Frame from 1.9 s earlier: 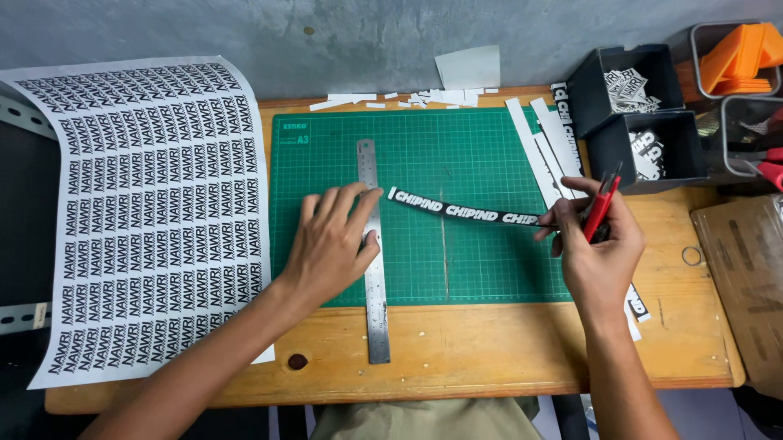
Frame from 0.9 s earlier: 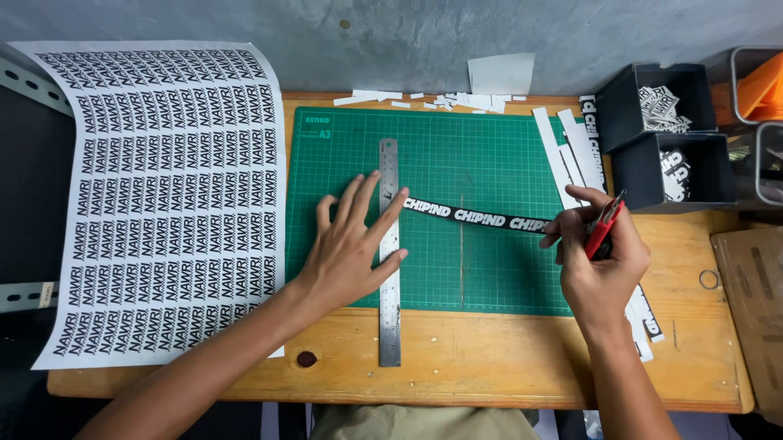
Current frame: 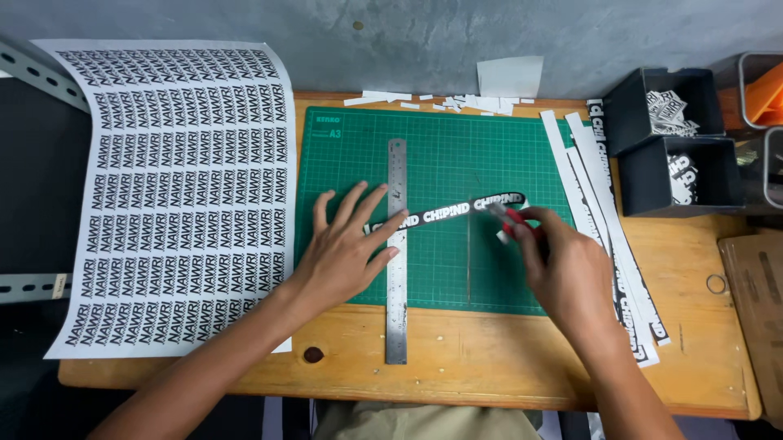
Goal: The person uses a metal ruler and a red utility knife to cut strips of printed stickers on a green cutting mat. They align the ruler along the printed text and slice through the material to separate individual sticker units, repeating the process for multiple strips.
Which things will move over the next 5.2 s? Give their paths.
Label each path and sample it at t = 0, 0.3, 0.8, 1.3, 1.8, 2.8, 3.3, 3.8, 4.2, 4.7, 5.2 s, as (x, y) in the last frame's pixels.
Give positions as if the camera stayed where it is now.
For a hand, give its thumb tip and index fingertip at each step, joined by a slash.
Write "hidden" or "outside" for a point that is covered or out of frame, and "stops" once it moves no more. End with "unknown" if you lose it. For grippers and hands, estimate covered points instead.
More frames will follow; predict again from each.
metal ruler: (396, 252) (396, 252) (396, 252) (407, 243) (445, 227) (482, 227) (496, 236) (504, 236) (513, 230) stops
red utility knife: (514, 224) (568, 216) (432, 244) (438, 236) (469, 231) (499, 223) (513, 233) (559, 196) (548, 202) (541, 215) (539, 216)
black CHIPIND sticker strip: (448, 211) (477, 202) (509, 184) (509, 184) (509, 184) (426, 185) (402, 208) (397, 209) (396, 215) (398, 226) (398, 226)
left hand: (393, 249)/(405, 215) (422, 233)/(436, 192) (395, 268)/(387, 198) (416, 264)/(408, 194) (457, 245)/(450, 169) (458, 258)/(445, 195) (444, 272)/(426, 221) (508, 250)/(503, 193) (520, 252)/(515, 191) stops
right hand: (517, 227)/(520, 218) (574, 227)/(579, 212) (435, 250)/(435, 238) (439, 243)/(438, 229) (451, 257)/(470, 198) (496, 248)/(495, 209) (512, 260)/(507, 222) (554, 218)/(568, 180) (543, 223)/(556, 184) (543, 236)/(546, 199) (540, 234)/(544, 199)

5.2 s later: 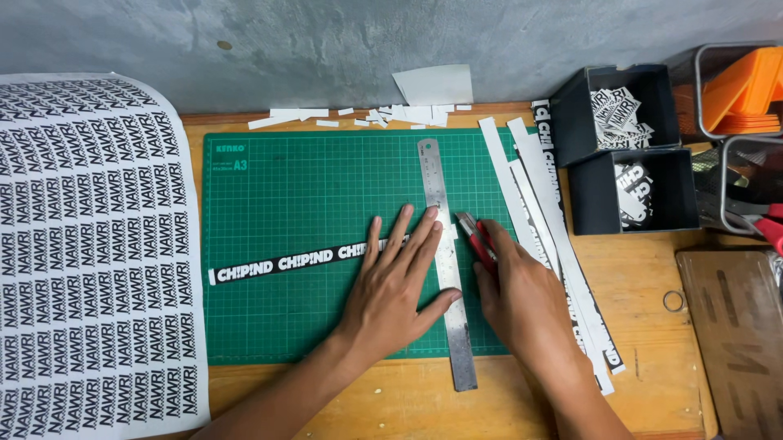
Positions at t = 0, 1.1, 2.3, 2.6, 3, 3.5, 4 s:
red utility knife: (480, 244) (478, 244) (475, 253) (468, 250) (460, 250) (479, 265) (469, 257)
left hand: (461, 291)/(443, 223) (464, 291)/(445, 223) (459, 289)/(444, 233) (459, 286)/(444, 239) stops
right hand: (481, 266)/(485, 224) (481, 266)/(484, 220) (476, 274)/(480, 227) (474, 284)/(475, 228) (466, 291)/(470, 235) (489, 304)/(487, 242) (480, 293)/(477, 238)

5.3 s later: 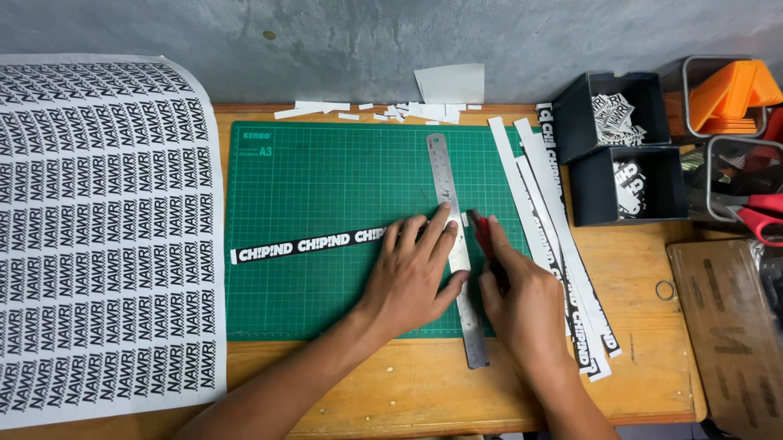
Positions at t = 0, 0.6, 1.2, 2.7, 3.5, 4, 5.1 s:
metal ruler: (459, 251) (458, 251) (458, 251) (457, 254) (400, 265) (406, 258) (403, 247)
red utility knife: (485, 238) (470, 237) (472, 236) (501, 236) (474, 240) (448, 245) (491, 231)
black CHIPIND sticker strip: (350, 238) (350, 238) (350, 239) (348, 240) (318, 247) (337, 244) (337, 241)
left hand: (467, 272)/(454, 226) (466, 272)/(455, 226) (467, 271)/(455, 228) (466, 274)/(454, 230) (409, 285)/(397, 237) (420, 284)/(403, 224) (415, 284)/(403, 219)
right hand: (494, 274)/(492, 217) (481, 276)/(482, 221) (481, 278)/(482, 224) (507, 273)/(512, 215) (481, 274)/(482, 224) (453, 278)/(452, 228) (478, 250)/(501, 200)

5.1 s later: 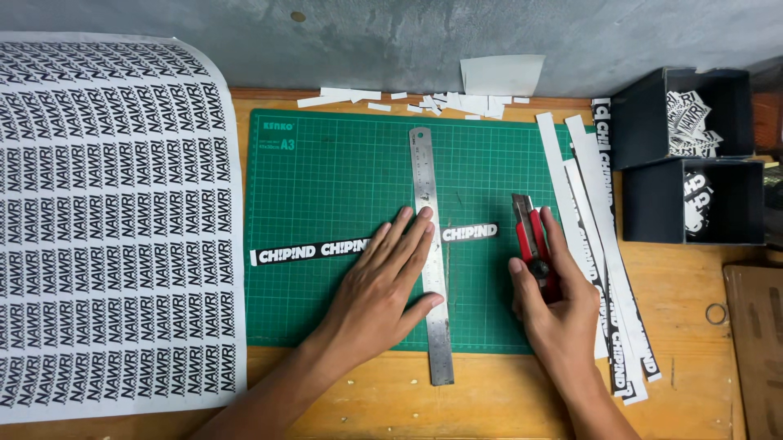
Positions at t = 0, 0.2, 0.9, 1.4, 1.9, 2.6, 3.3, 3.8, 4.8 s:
red utility knife: (532, 243) (527, 244) (534, 247) (531, 247) (533, 248) (467, 262) (452, 276) (522, 270) (509, 239)
black CHIPIND sticker strip: (362, 246) (361, 246) (359, 246) (359, 246) (359, 246) (357, 246) (335, 247) (327, 254) (345, 249)
single CHIPIND sticker: hidden hidden hidden hidden hidden hidden (474, 257) (509, 256) hidden
left hand: (444, 295)/(436, 226) (444, 296)/(435, 227) (446, 295)/(435, 226) (447, 298)/(434, 225) (447, 298)/(435, 226) (447, 300)/(433, 227) (445, 297)/(432, 229) (441, 297)/(412, 222) (443, 300)/(383, 230)
right hand: (516, 264)/(545, 210) (512, 263)/(536, 210) (522, 260)/(543, 205) (519, 261)/(537, 207) (522, 261)/(542, 207) (464, 292)/(471, 237) (463, 326)/(458, 260) (521, 312)/(536, 250) (500, 267)/(517, 209)

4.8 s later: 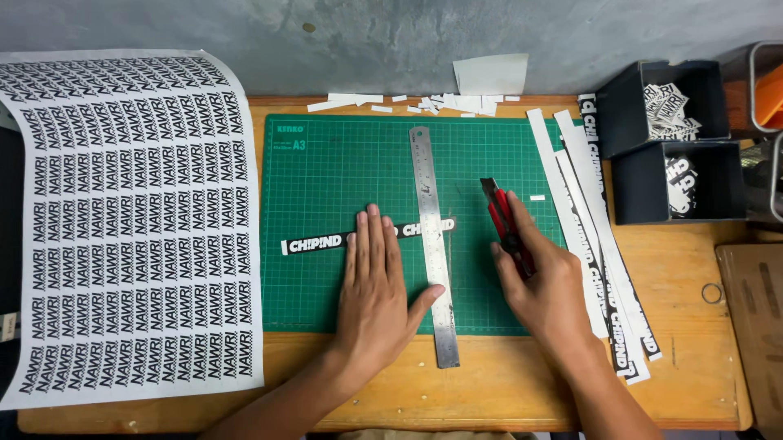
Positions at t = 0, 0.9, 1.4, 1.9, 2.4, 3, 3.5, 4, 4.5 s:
metal ruler: (434, 247) (427, 249) (418, 250) stops
red utility knife: (504, 224) (486, 231) (481, 234) (476, 234) (486, 228) (518, 216) (487, 229) (441, 255) (433, 262)
black CHIPIND sticker strip: (352, 237) (384, 235) (383, 235) (382, 235) (352, 240) stops
left hand: (445, 284)/(387, 218) (438, 283)/(424, 219) (429, 286)/(415, 218) stops
right hand: (497, 250)/(510, 195) (483, 259)/(491, 203) (480, 262)/(486, 206) (476, 263)/(481, 209) (480, 256)/(490, 202) (507, 241)/(527, 185) (483, 258)/(491, 203) (445, 287)/(443, 230) (445, 307)/(433, 248)

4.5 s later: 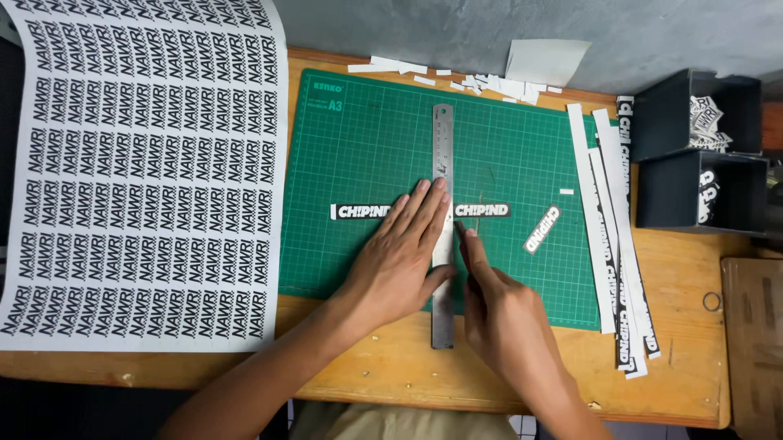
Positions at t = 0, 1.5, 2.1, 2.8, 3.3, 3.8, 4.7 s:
red utility knife: (464, 243) (471, 240) (468, 241) (461, 241) (500, 235) (507, 208) (510, 213)
black CHIPIND sticker strip: (383, 211) (382, 212) (380, 211) (381, 212) (370, 211) (360, 211) (420, 218)
left hand: (456, 267)/(451, 196) (451, 274)/(447, 199) (452, 275)/(445, 198) (452, 262)/(450, 197) (457, 269)/(448, 197) (443, 276)/(410, 200) (447, 277)/(451, 209)
right hand: (470, 288)/(465, 229) (471, 273)/(472, 216) (474, 277)/(476, 221) (467, 282)/(464, 221) (501, 270)/(501, 206) (498, 239)/(513, 186) (501, 243)/(515, 190)

